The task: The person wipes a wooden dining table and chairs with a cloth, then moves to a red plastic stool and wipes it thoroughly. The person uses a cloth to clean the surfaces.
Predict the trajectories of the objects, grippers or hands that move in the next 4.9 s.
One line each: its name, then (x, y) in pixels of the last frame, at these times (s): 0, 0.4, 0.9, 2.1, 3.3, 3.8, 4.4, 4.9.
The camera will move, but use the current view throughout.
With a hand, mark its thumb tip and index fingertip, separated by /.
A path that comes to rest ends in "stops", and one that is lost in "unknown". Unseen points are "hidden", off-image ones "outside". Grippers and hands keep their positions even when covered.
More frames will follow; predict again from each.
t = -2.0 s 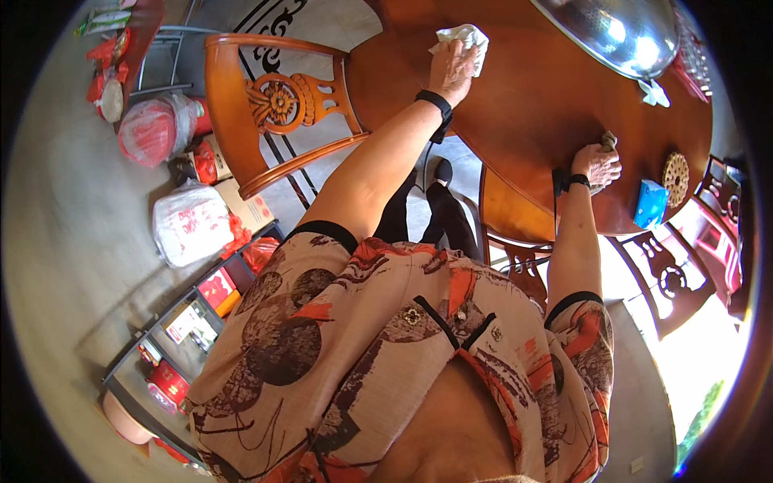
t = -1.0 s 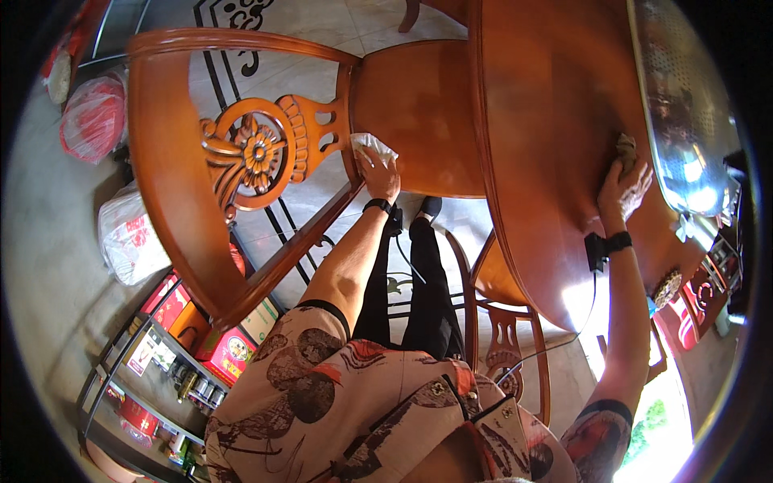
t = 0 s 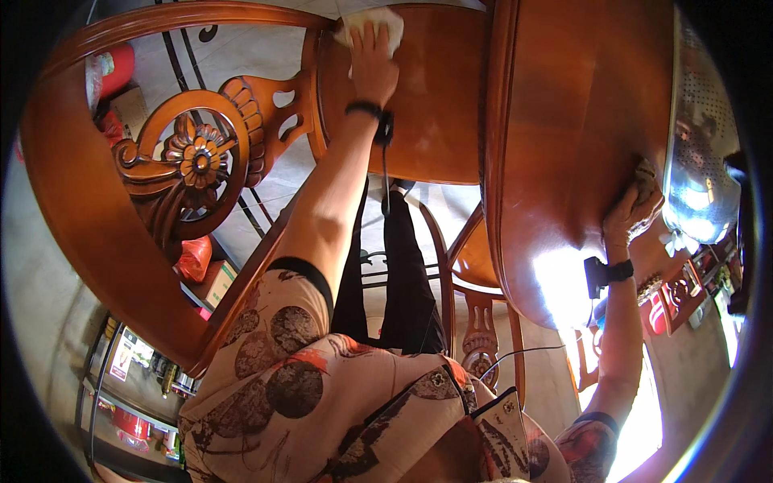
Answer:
white cloth: (370, 27) (454, 166) hidden (331, 55) (307, 41) (325, 57) (71, 106) (150, 260)
grey-brown rag: (644, 181) (644, 185) (638, 185) (637, 172) (632, 165) (624, 159) (608, 143) (606, 135)
left hand: (384, 57)/(386, 28) (449, 179)/(468, 170) (474, 57)/(489, 43) (339, 73)/(324, 48) (310, 52)/(296, 42) (324, 64)/(327, 62) (86, 116)/(45, 93) (169, 263)/(119, 247)
right hand: (635, 181)/(650, 178) (632, 184)/(648, 179) (630, 184)/(645, 179) (628, 174)/(646, 172) (624, 170)/(642, 163) (619, 166)/(636, 160) (603, 152)/(621, 147) (601, 142)/(617, 141)

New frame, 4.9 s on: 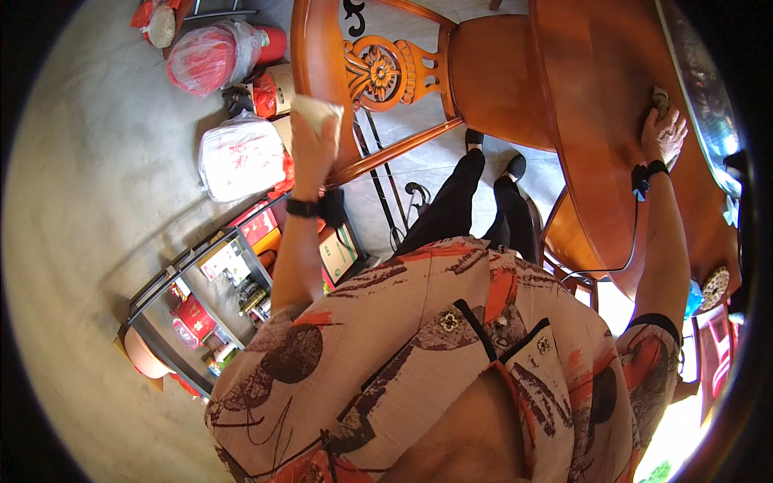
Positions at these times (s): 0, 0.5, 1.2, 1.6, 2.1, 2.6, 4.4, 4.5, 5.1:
white cloth: (318, 116) (321, 84) (324, 83) (369, 149) (442, 142) (474, 158) (539, 355) (536, 355) (587, 351)
grey-brown rag: (659, 100) (659, 104) (660, 106) (646, 143) (618, 195) (628, 167) (635, 181) stops
left hand: (332, 116)/(296, 107) (335, 70)/(287, 53) (336, 93)/(295, 71) (374, 167)/(381, 143) (441, 146)/(450, 142) (483, 162)/(483, 155) (541, 347)/(548, 350) (532, 352)/(541, 357) (585, 344)/(594, 348)
right hand: (655, 107)/(670, 107) (654, 108)/(670, 106) (654, 108)/(671, 106) (658, 122)/(663, 115) (600, 170)/(609, 164) (637, 179)/(638, 173) (534, 371)/(541, 362) (535, 371)/(545, 359) (546, 335)/(548, 342)

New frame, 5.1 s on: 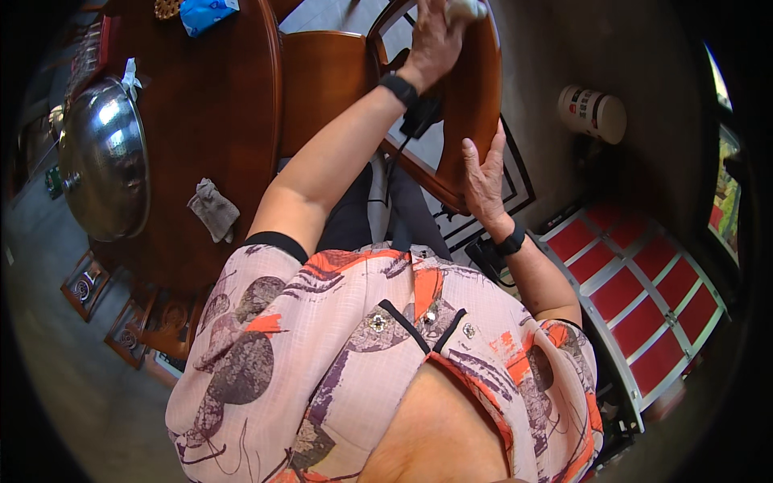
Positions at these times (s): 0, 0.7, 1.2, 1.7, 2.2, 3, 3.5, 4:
white cloth: (466, 10) (467, 48) (506, 120) (471, 16) (424, 49) (402, 73) (402, 69) (406, 67)
left hand: (457, 23)/(449, 3) (463, 67)/(466, 47) (483, 128)/(505, 111) (467, 33)/(473, 12) (417, 67)/(422, 47) (391, 85)/(402, 71) (383, 85)/(392, 70) (399, 80)/(412, 69)
right hand: (464, 139)/(490, 109) (473, 138)/(492, 112) (525, 145)/(517, 112) (494, 140)/(514, 109) (484, 139)/(501, 108) (455, 144)/(472, 116) unknown

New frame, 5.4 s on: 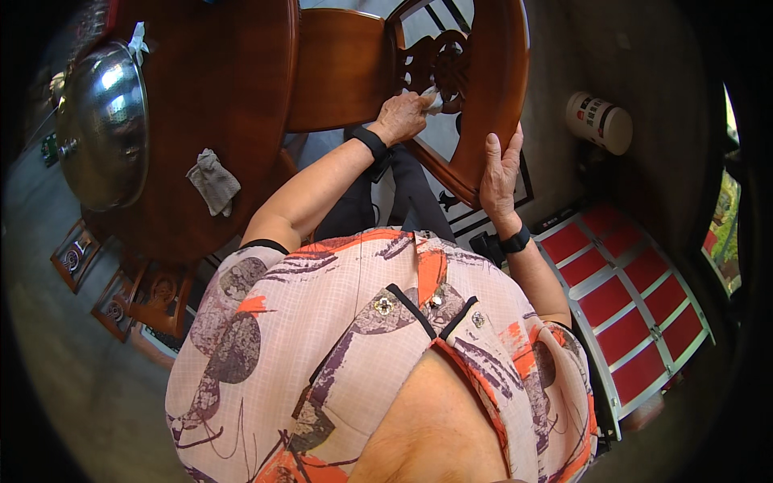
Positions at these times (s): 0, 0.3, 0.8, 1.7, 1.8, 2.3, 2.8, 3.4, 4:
white cloth: (430, 100) (439, 115) (287, 161) (236, 163) (237, 159) (328, 212) (341, 304) (305, 382) (296, 383)
grey-brown rag: (213, 182) (213, 182) (213, 182) (220, 162) (220, 158) (342, 190) (352, 306) (291, 384) (275, 372)
left hand: (421, 110)/(430, 103) (424, 132)/(437, 119) (289, 158)/(278, 155) (245, 166)/(234, 167) (248, 164)/(237, 165) (335, 210)/(332, 202) (355, 315)/(346, 299) (313, 384)/(303, 376) (301, 388)/(294, 378)
right hand: (493, 136)/(511, 112) (487, 138)/(508, 114) (495, 146)/(516, 121) (501, 114)/(525, 92) (501, 109)/(526, 89) (489, 93)/(508, 73) (402, 196)/(387, 186) (303, 367)/(300, 348) (271, 357)/(276, 353)

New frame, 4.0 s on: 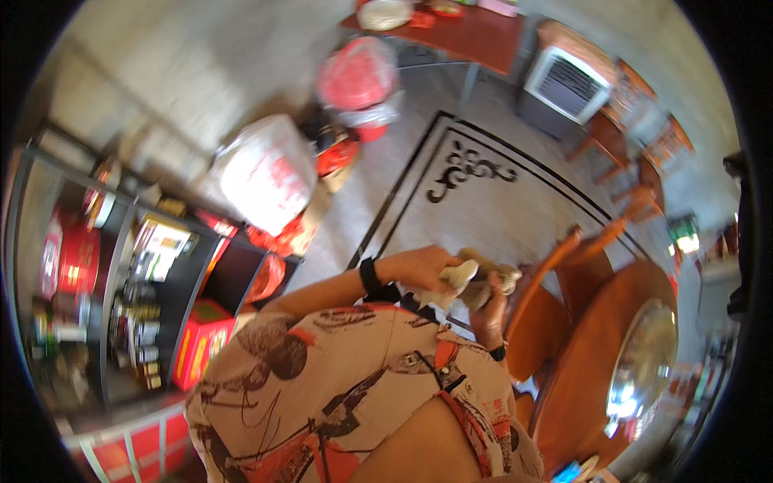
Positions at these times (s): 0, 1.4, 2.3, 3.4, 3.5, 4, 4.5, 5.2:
white cloth: (455, 279) (312, 215) (431, 155) (442, 117) (440, 125) (369, 140) (331, 182) (314, 220)
grey-brown rag: (489, 278) hidden (527, 197) (511, 116) (493, 100) (384, 102) (318, 158) (284, 211)
left hand: (453, 296)/(457, 278) (313, 214)/(306, 212) (429, 157)/(427, 154) (441, 111)/(434, 113) (438, 121)/(432, 123) (366, 141)/(359, 137) (336, 176)/(323, 179) (315, 216)/(306, 224)
right hand: (492, 277)/(481, 266) (480, 225)/(487, 218) (518, 200)/(528, 195) (505, 120)/(505, 120) (488, 106)/(486, 104) (380, 117)/(376, 115) (309, 158)/(310, 174) (252, 165)/(252, 159)

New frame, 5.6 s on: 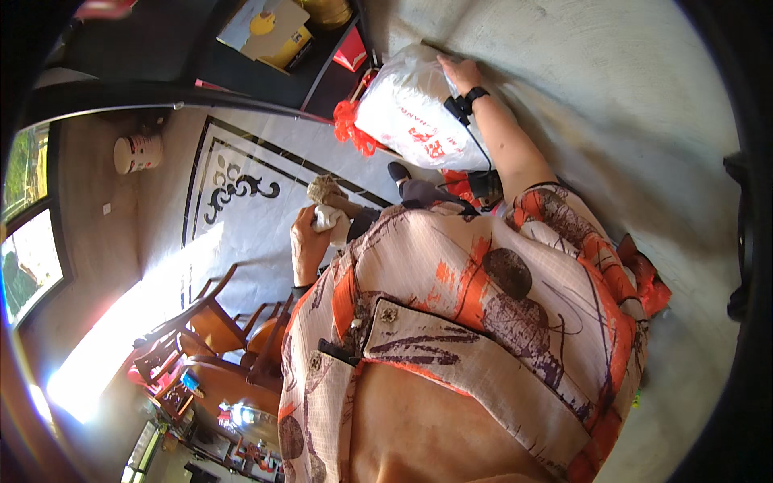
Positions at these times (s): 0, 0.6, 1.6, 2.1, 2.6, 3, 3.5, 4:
white cloth: (329, 221) (338, 218) (343, 217) (346, 216) (342, 218) (338, 229) (337, 228) (315, 239)
grey-brown rag: (326, 192) (338, 190) (342, 188) (346, 190) (340, 194) (335, 206) (334, 205) (303, 216)
left hand: (332, 221)/(322, 209) (344, 217)/(333, 203) (347, 218)/(339, 204) (348, 216)/(341, 203) (343, 221)/(335, 207) (340, 231)/(332, 218) (336, 231)/(329, 218) (318, 234)/(310, 230)
right hand: (439, 57)/(455, 68) (439, 55)/(440, 60) (442, 50)/(441, 55) (442, 41)/(456, 49) (455, 120)/(472, 111) (473, 79)/(474, 92) (455, 70)/(463, 82) (415, 134)/(424, 136)

